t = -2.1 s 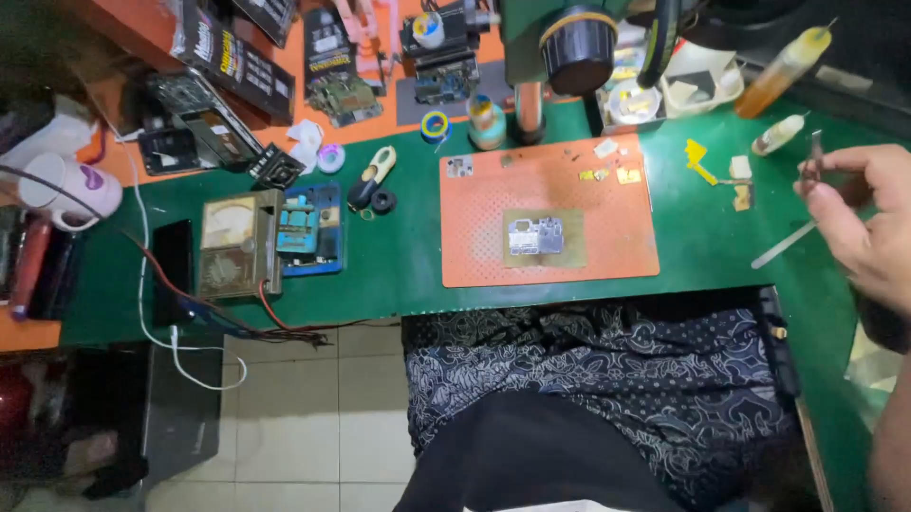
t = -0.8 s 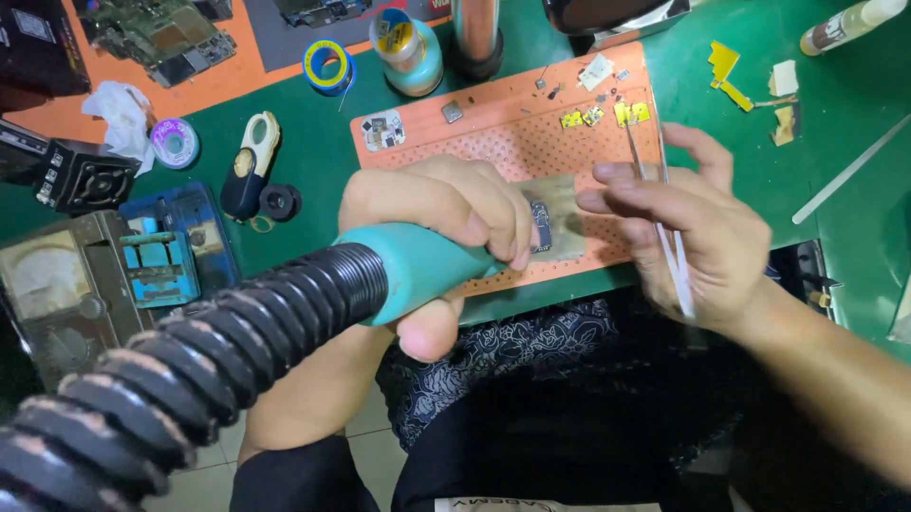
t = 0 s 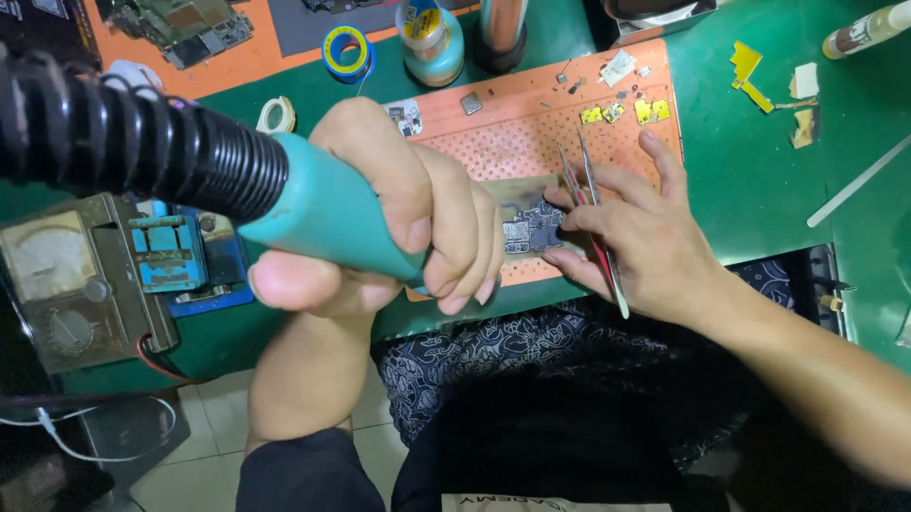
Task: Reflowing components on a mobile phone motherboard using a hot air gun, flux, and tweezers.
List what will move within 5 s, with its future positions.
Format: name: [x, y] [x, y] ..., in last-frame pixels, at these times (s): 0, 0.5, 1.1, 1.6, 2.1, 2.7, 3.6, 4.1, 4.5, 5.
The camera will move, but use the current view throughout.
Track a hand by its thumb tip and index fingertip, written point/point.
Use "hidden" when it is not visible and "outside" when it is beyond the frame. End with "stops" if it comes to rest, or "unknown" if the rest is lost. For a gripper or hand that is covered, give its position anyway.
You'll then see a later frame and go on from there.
teal hot air gun with black ribbed hose: [313, 206] [343, 214] [408, 236] [456, 229] [475, 244] [482, 244] [483, 239] [484, 234] [481, 241] [490, 243]
metal tweezers with red grip: [599, 230] [597, 226] [689, 241] [693, 214] [687, 220] [696, 216] [683, 220] stops
small dark phone motherboard with silver shield: [530, 229] [532, 230] [557, 225] [557, 225] [557, 225] hidden hidden hidden hidden hidden
tan rectangular heat pad: [530, 220] [531, 220] [581, 206] stops
left hand: [271, 290]/[410, 231] [303, 292]/[429, 231] [418, 308]/[481, 214] [461, 299]/[510, 199] [497, 323]/[535, 216] [519, 316]/[537, 214] [522, 303]/[534, 205] [527, 295]/[538, 196] [525, 303]/[537, 205] [535, 314]/[544, 213]
right hand: [545, 255]/[566, 225] [553, 259]/[570, 228] [631, 245]/[627, 213] [638, 229]/[671, 201] [634, 229]/[662, 211] [642, 235]/[669, 204] [627, 231]/[646, 212] stops

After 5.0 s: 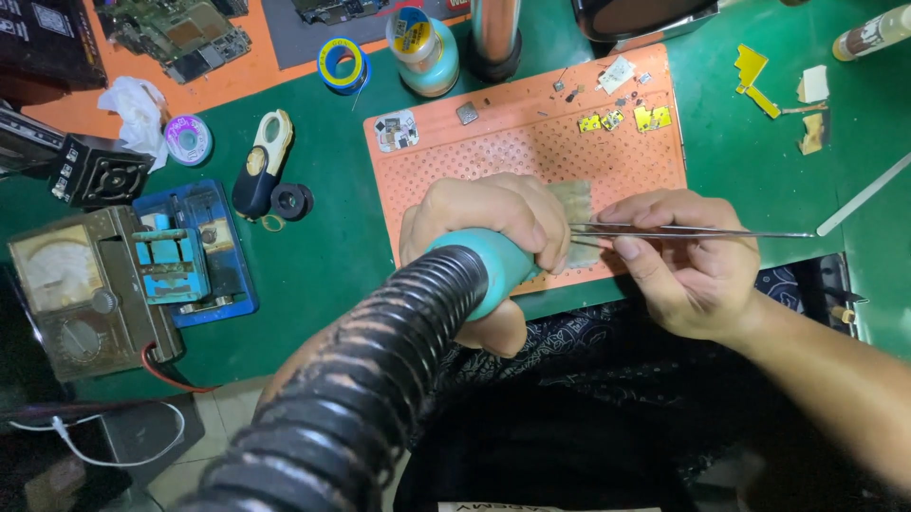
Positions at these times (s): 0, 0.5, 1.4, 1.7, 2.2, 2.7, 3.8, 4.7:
teal hot air gun with black ribbed hose: [473, 272] [475, 277] [469, 274] [465, 275] [474, 269] [471, 273] [465, 258] [475, 251]
left hand: [517, 346]/[529, 240] [518, 356]/[534, 243] [511, 348]/[529, 241] [512, 348]/[525, 236] [518, 337]/[529, 232] [518, 343]/[530, 235] [502, 318]/[517, 219] [514, 314]/[528, 214]

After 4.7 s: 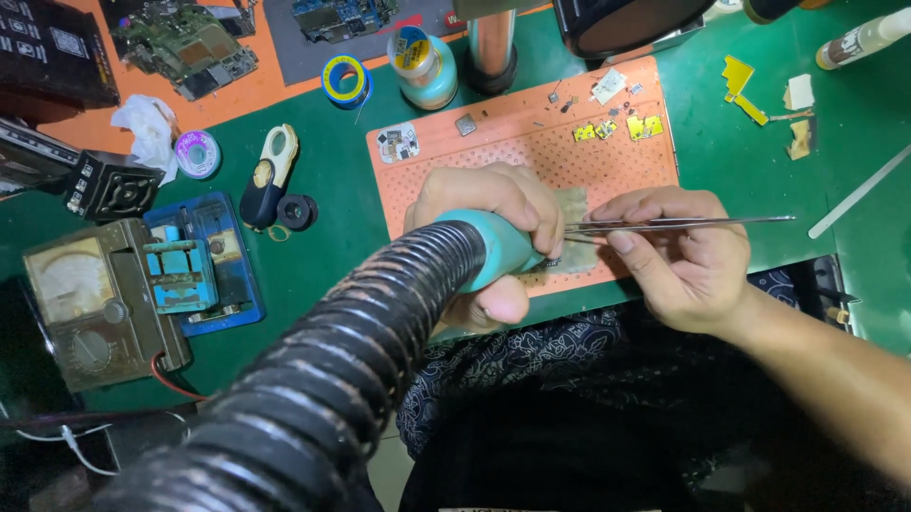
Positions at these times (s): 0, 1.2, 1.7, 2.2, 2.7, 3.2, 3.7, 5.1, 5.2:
left hand: [512, 309]/[524, 217] [510, 325]/[526, 234] [509, 326]/[522, 236] [510, 323]/[524, 229] [500, 328]/[519, 232] [507, 323]/[527, 233] [512, 323]/[530, 234] [504, 314]/[519, 224] [508, 316]/[528, 228]

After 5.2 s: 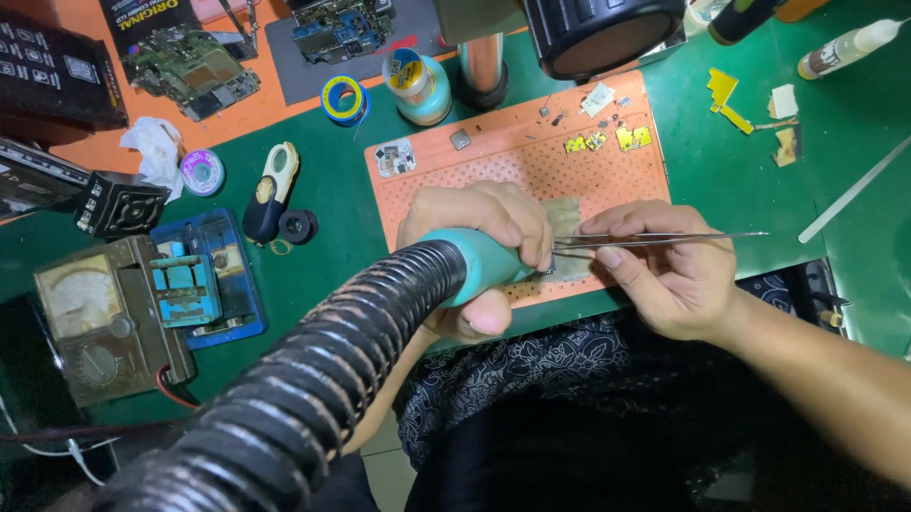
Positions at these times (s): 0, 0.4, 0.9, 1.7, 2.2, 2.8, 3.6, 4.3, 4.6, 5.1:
teal hot air gun with black ribbed hose: [460, 267] [466, 273] [458, 273] [461, 271] [450, 267] [458, 270] [431, 270] stops
metal tweezers with red grip: [656, 239] [658, 239] [654, 239] [656, 239] [653, 239] [655, 239] [637, 248] stops
left hand: [493, 325]/[513, 241] [498, 329]/[514, 243] [497, 328]/[509, 241] [494, 327]/[507, 242] [503, 328]/[509, 242] [515, 329]/[517, 242] [466, 330]/[485, 251] [470, 332]/[487, 252] [474, 331]/[488, 252] [469, 337]/[488, 254]
right hand: [605, 252]/[614, 233] [604, 253]/[611, 234] [603, 254]/[611, 235] [606, 252]/[617, 230] [604, 245]/[621, 231] [602, 245]/[619, 231] [581, 249]/[595, 238] [574, 251]/[587, 240] stops

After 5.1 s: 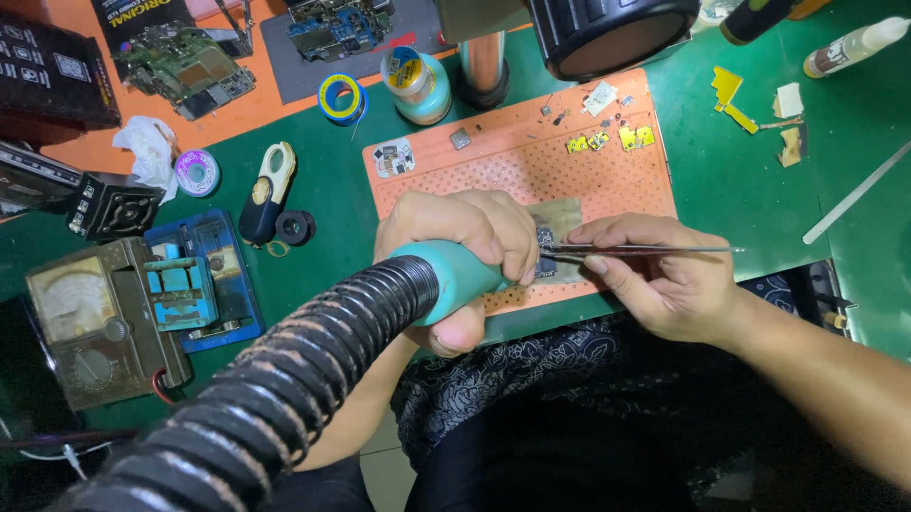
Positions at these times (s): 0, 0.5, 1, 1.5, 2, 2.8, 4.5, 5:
metal tweezers with red grip: [641, 250] [640, 250] [642, 251] [641, 250] [641, 250] [641, 250] [681, 252] [679, 246]
right hand: [578, 252]/[595, 241] [576, 251]/[594, 240] [576, 248]/[594, 239] [576, 248]/[594, 240] [575, 249]/[593, 241] [576, 250]/[593, 241] [644, 269]/[646, 249] [641, 264]/[628, 249]

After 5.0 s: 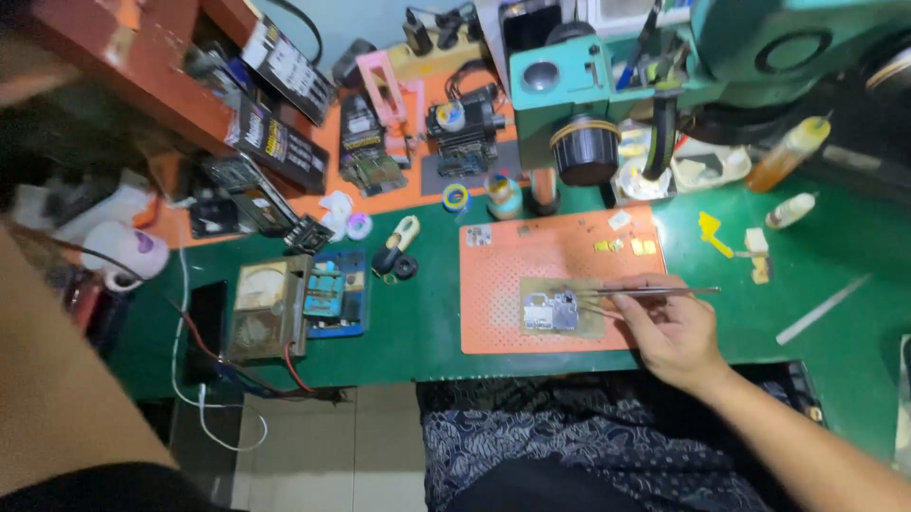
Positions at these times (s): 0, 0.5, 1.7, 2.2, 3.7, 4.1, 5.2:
metal tweezers with red grip: [645, 292] [658, 305] [643, 320] [604, 329] [814, 280] [787, 278] [794, 264]
tiny black chip: hidden [590, 303] [604, 305] [630, 292] [624, 300] stops
solder wick spool with purple label: [359, 226] [359, 226] [359, 226] [359, 226] [355, 228] [346, 214] [493, 314]
right hand: [620, 299]/[615, 292] [629, 304]/[635, 294] [629, 319]/[627, 304] [600, 323]/[598, 314] [844, 299]/[833, 269] [824, 288]/[820, 259] unknown

